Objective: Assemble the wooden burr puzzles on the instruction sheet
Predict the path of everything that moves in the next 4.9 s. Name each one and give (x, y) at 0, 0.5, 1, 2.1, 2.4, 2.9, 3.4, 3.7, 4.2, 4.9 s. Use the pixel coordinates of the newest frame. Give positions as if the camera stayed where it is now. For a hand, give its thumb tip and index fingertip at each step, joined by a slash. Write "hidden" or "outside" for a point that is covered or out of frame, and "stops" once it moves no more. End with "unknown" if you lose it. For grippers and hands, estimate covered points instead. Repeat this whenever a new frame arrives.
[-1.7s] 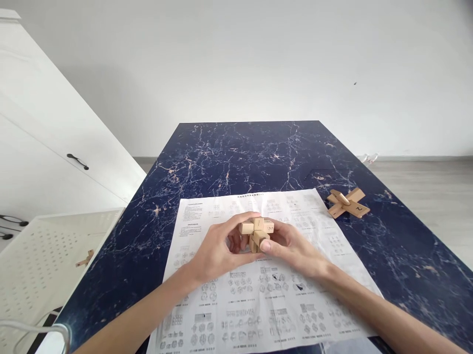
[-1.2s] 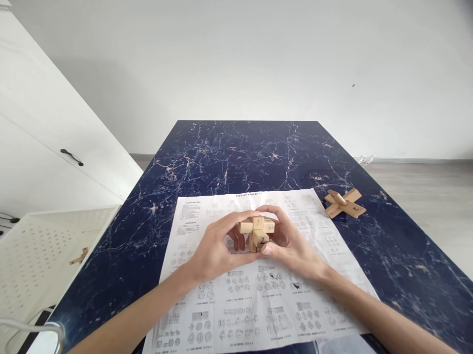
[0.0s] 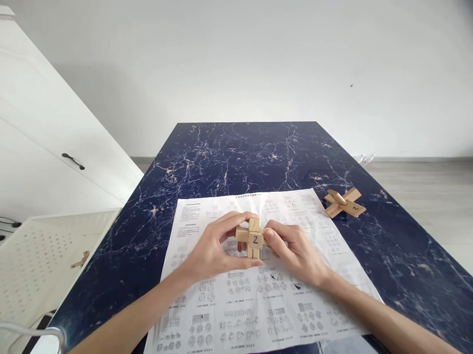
pale wooden block burr puzzle: (252, 238) (251, 235) (251, 233) (253, 230) (253, 229) (251, 230) (304, 193) stops
left hand: (265, 269)/(262, 223) (264, 259)/(259, 215) (265, 257)/(259, 214) (258, 246)/(256, 212) (258, 245)/(255, 213) (256, 242)/(251, 207) (235, 210)/(237, 207) (236, 212)/(238, 211) (216, 253)/(216, 240) (178, 284)/(167, 246)
right hand: (262, 229)/(276, 250) (265, 225)/(276, 248) (264, 228)/(273, 248) (262, 234)/(273, 246) (261, 234)/(271, 246) (258, 233)/(271, 248) (301, 195)/(308, 206) (294, 215)/(293, 224) (321, 277)/(319, 291) (327, 290)/(322, 293)

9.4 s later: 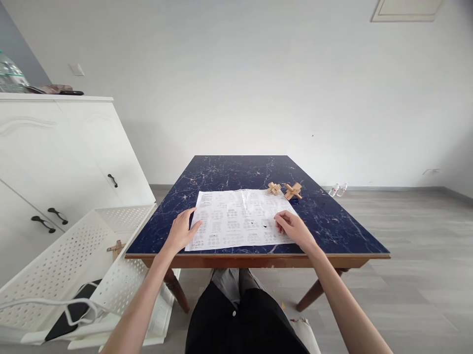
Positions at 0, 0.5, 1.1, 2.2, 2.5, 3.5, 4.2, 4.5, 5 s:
brown slotted wooden slat marked 1: (291, 189) (291, 189) (291, 189) (291, 189) (291, 189) (290, 188) (266, 201) (243, 220) (241, 222)
brown slotted wooden slat marked 2: (296, 193) (296, 193) (296, 193) (296, 193) (296, 193) (294, 194) (262, 203) (239, 221) (237, 224)
brown notched wooden slat marked 3: (293, 192) (293, 192) (293, 192) (293, 192) (293, 192) (292, 190) (265, 205) (242, 223) (241, 226)
left hand: (199, 220)/(197, 209) (199, 220)/(197, 210) (199, 220)/(197, 210) (199, 220)/(198, 210) (199, 220)/(198, 210) (198, 220)/(196, 209) (214, 222)/(212, 207) (252, 248)/(241, 203) (249, 245)/(242, 207)
right hand: (274, 215)/(276, 223) (273, 216)/(275, 223) (273, 217)/(275, 223) (274, 216)/(276, 224) (274, 216)/(276, 223) (293, 193)/(296, 191) (269, 202)/(269, 216) (248, 218)/(256, 237) (246, 219)/(253, 240)

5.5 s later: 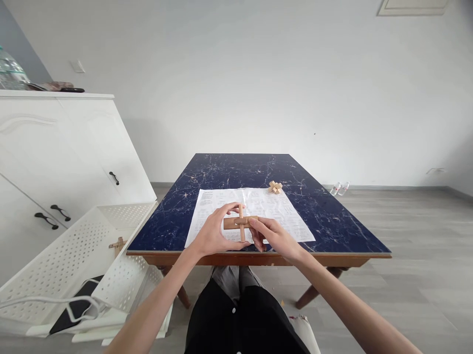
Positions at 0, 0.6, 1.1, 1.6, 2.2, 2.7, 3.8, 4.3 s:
brown slotted wooden slat marked 1: (241, 221) (243, 223) (244, 231) (249, 234) (257, 202) (256, 179) (249, 177) (246, 179)
brown slotted wooden slat marked 2: (237, 223) (239, 223) (240, 230) (246, 228) (256, 215) (256, 192) (252, 188) (250, 188)
brown notched wooden slat marked 3: (242, 225) (242, 225) (244, 233) (249, 230) (253, 223) (253, 198) (248, 192) (247, 193)
left hand: (249, 244)/(242, 205) (250, 247)/(243, 205) (250, 253)/(247, 212) (251, 247)/(252, 211) (259, 234)/(259, 202) (259, 207)/(257, 186) (251, 199)/(252, 184) (250, 201)/(249, 182)
right hand: (248, 218)/(256, 240) (251, 219)/(259, 242) (252, 226)/(262, 251) (258, 226)/(268, 251) (264, 217)/(274, 236) (261, 196)/(270, 209) (252, 200)/(256, 202) (250, 202)/(249, 204)

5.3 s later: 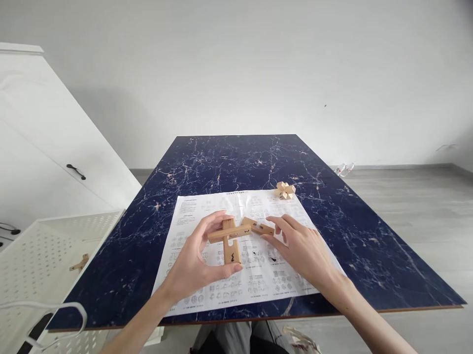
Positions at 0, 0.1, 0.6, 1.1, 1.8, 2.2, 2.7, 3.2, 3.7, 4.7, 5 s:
brown slotted wooden slat marked 1: (257, 227) (257, 227) (257, 227) (257, 227) (257, 227) (257, 227) (257, 227) (272, 230) (268, 228) (193, 214) (188, 215)
brown slotted wooden slat marked 2: (230, 233) (232, 235) (239, 235) (243, 227) (241, 228) (267, 207) (265, 220) (272, 225) (268, 224) (197, 209) (194, 208)
brown notched wooden slat marked 3: (231, 245) (233, 247) (242, 253) (238, 243) (238, 252) (247, 261) (263, 252) (271, 236) (266, 233) (184, 223) (179, 223)
left hand: (242, 266)/(228, 214) (243, 271)/(230, 215) (251, 286)/(239, 220) (233, 240)/(222, 217) (241, 231)/(248, 245) (249, 252)/(245, 274) (263, 245)/(254, 251) (282, 249)/(269, 220) (276, 241)/(274, 217) (204, 225)/(200, 194) (201, 222)/(181, 191)
right hand: (265, 234)/(265, 227) (260, 238)/(257, 224) (255, 237)/(249, 235) (258, 233)/(252, 232) (257, 235)/(252, 235) (277, 216)/(275, 216) (279, 223)/(273, 223) (285, 230)/(277, 223) (294, 241)/(287, 233) (291, 248)/(285, 241) (291, 248)/(285, 242)

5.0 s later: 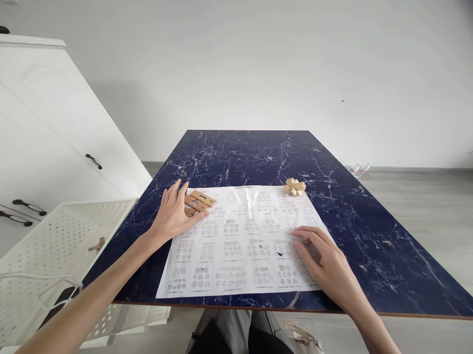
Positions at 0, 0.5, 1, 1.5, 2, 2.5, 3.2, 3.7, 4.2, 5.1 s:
pale wooden block burr puzzle: (295, 187) (295, 187) (295, 187) (295, 187) (293, 188) (260, 216) (250, 225) (247, 229) (247, 226) (244, 224)
left hand: (209, 212)/(190, 182) (205, 212)/(196, 184) (206, 216)/(199, 185) (204, 215)/(195, 184) (203, 217)/(194, 183) (242, 246)/(240, 197) (260, 244)/(252, 217) (255, 249)/(249, 215) (255, 245)/(250, 218) (253, 243)/(247, 210)
right hand: (297, 243)/(292, 237) (296, 243)/(291, 238) (297, 243)/(291, 238) (303, 227)/(299, 224) (298, 188)/(298, 185) (270, 217)/(267, 216) (261, 233)/(258, 234) (257, 237)/(254, 241) (258, 235)/(253, 235) (257, 229)/(252, 223)

